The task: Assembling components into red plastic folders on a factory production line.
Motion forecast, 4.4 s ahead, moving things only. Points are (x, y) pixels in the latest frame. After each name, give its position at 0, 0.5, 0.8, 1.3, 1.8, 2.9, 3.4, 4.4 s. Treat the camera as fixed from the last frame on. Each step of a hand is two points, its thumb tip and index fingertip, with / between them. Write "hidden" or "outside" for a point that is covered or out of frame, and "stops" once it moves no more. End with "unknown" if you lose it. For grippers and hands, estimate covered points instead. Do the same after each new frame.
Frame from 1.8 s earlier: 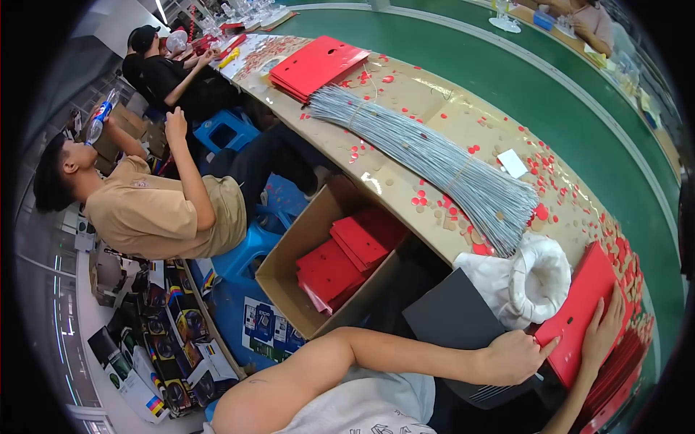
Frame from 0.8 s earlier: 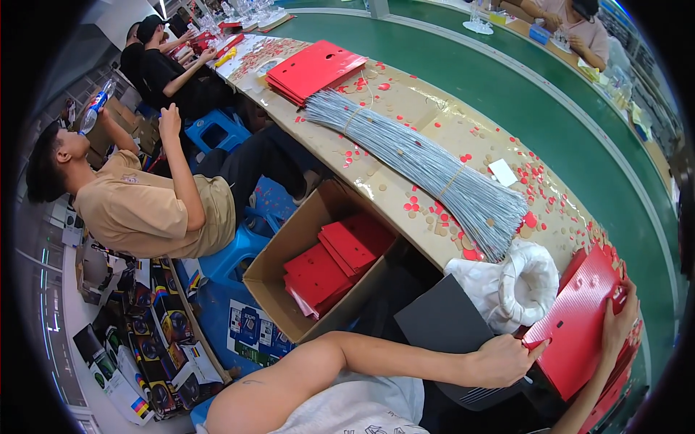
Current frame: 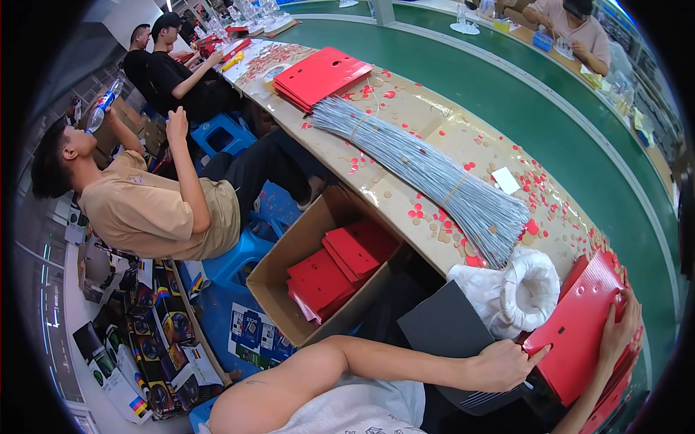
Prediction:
red die-cut sheet: (578, 325) (578, 326) (579, 326) (616, 346) (604, 412) (592, 404) (597, 396) (610, 403)
black sheet with white strips: (460, 341) (460, 341) (460, 341) (460, 341) (460, 341) (460, 341) (460, 341) (506, 383)
left hand: (517, 375)/(542, 341) (516, 374)/(542, 340) (518, 372)/(544, 340) (513, 397)/(544, 375) (503, 397)/(512, 394) (502, 385)/(508, 383) (502, 382)/(506, 380) (518, 358)/(536, 350)
right hand: (618, 306)/(628, 289) (618, 308)/(627, 294) (620, 306)/(627, 292) (656, 320)/(672, 304) unknown

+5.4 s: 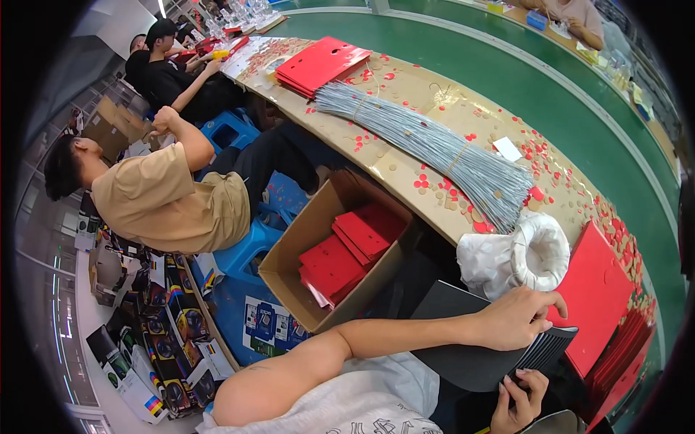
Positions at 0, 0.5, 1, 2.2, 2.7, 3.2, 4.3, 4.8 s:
black sheet with white strips: (489, 347) (470, 347) (482, 334) stops
left hand: (540, 323)/(555, 311) (528, 311)/(537, 307) (522, 349)/(552, 331) (522, 338)/(552, 312) (523, 338)/(557, 316) (528, 350)/(559, 318) (530, 341)/(560, 309) (530, 342)/(563, 311)
right hand: (502, 382)/(510, 377) (524, 388)/(531, 389) (569, 299)/(570, 299) (589, 292)/(602, 282) (590, 283)/(607, 267) (615, 290)/(619, 275) (626, 279)/(635, 264) (636, 275)/(644, 264)

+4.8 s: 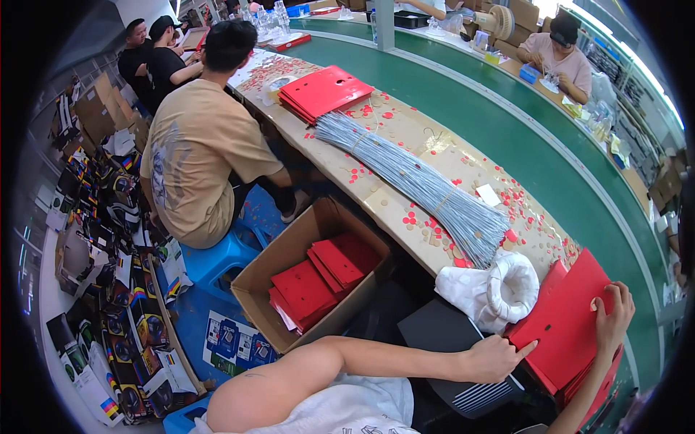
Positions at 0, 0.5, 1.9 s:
red die-cut sheet: (567, 320) (626, 333) (611, 387)
black sheet with white strips: (458, 356) (451, 371) (378, 394)
left hand: (502, 365)/(533, 336) (519, 390)/(508, 380) (415, 419)/(417, 416)
right hand: (602, 302)/(610, 292) (656, 322)/(664, 310) (640, 369)/(649, 356)

